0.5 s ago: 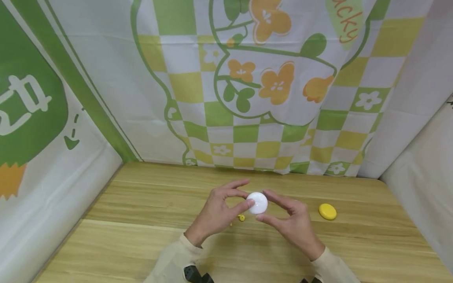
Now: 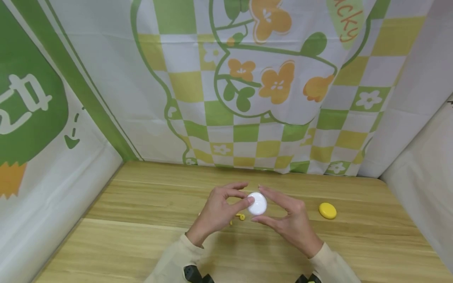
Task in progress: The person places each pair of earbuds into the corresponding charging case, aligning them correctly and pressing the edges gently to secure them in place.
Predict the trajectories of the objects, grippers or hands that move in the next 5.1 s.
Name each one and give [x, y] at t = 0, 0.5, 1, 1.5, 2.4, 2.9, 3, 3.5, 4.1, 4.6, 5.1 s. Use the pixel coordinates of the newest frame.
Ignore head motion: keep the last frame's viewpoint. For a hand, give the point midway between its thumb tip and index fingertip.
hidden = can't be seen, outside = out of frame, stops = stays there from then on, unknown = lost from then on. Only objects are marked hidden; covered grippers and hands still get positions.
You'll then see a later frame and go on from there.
left hand: [246, 200] [247, 200] [247, 201] [247, 201] [246, 202] [246, 202] [246, 202] [246, 202] [245, 203] [246, 203] [231, 191]

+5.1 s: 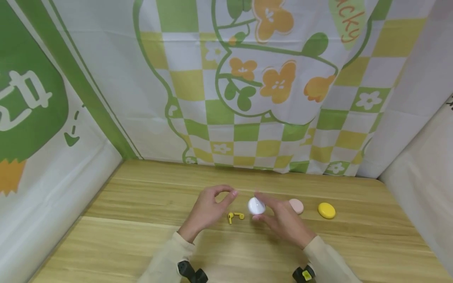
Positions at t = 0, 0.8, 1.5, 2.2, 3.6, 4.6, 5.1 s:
pink round earbud case: [296, 206] [296, 206] [296, 206] [296, 206] [296, 205] [290, 202] [276, 202]
left hand: [231, 191] [206, 181] [193, 184] [190, 184] [195, 186] [202, 186] [223, 189]
right hand: [248, 204] [246, 202] [251, 198] [280, 197] [285, 204] [278, 202] [267, 202]

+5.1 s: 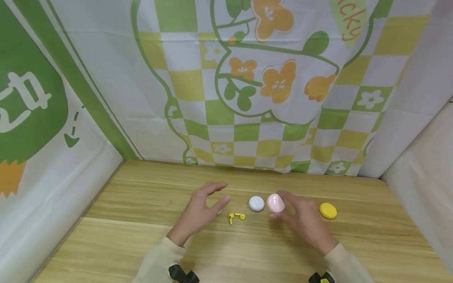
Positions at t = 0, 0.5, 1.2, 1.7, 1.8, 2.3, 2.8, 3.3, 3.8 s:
pink round earbud case: [276, 204] [267, 205] [263, 207] [261, 206] [260, 206] [257, 199] stops
left hand: [223, 190] [237, 194] [246, 200] [250, 207] [250, 207] [247, 199] stops
right hand: [268, 202] [259, 205] [254, 207] [252, 206] [252, 206] [252, 204] [254, 201] stops

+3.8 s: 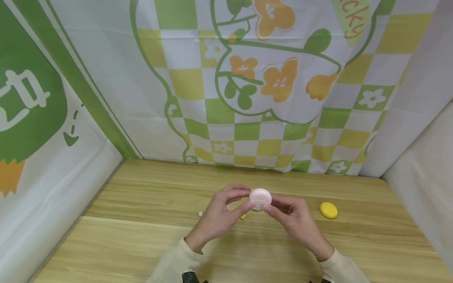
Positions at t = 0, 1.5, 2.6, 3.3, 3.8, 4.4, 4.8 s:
left hand: [248, 198] [210, 183] [224, 191] [247, 199] [245, 196] [233, 190] [209, 190]

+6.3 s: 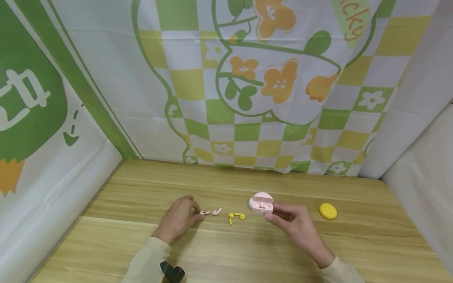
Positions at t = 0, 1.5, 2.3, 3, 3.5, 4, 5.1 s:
pink earbud: [205, 213] [224, 201] [253, 203] [255, 206] hidden hidden hidden
left hand: [197, 214] [217, 202] [245, 202] [250, 204] [252, 206] [251, 203] [212, 210]

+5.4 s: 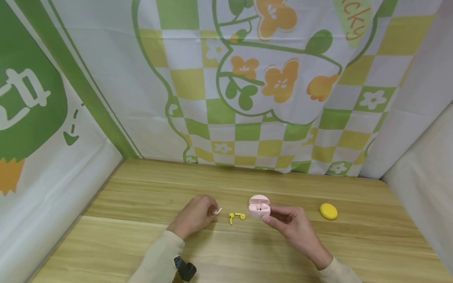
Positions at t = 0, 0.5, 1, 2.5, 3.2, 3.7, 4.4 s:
pink earbud: [218, 211] [218, 211] [220, 207] [245, 204] [249, 204] stops
left hand: [212, 214] [211, 213] [214, 208] [238, 203] [242, 204] stops

